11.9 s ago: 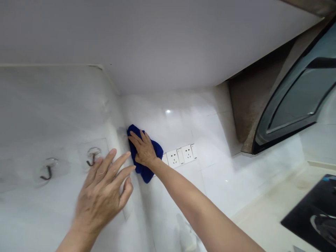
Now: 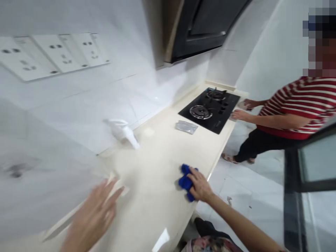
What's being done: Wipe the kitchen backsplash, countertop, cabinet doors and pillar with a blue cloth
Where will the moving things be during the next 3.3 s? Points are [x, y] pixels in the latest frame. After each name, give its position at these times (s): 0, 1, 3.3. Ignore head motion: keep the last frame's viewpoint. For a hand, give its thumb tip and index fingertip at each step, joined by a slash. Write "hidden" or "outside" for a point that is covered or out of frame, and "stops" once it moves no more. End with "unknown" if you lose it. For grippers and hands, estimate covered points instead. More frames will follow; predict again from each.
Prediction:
blue cloth: [187, 181] [125, 194] [207, 175]
left hand: [113, 211]/[119, 195] outside outside
right hand: [191, 188]/[186, 175] [122, 207]/[121, 184] [213, 183]/[207, 177]

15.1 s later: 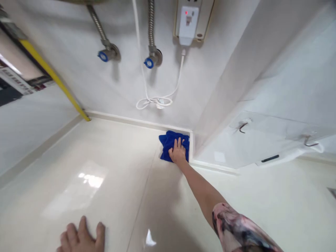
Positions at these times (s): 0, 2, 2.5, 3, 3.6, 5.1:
blue cloth: [174, 146] [120, 237] [170, 169] [132, 137] [105, 205] [45, 210]
right hand: [172, 149]/[176, 140] outside/[110, 229] [170, 175]/[165, 162] [132, 139]/[127, 131] [91, 227]/[82, 207] [31, 233]/[31, 209]

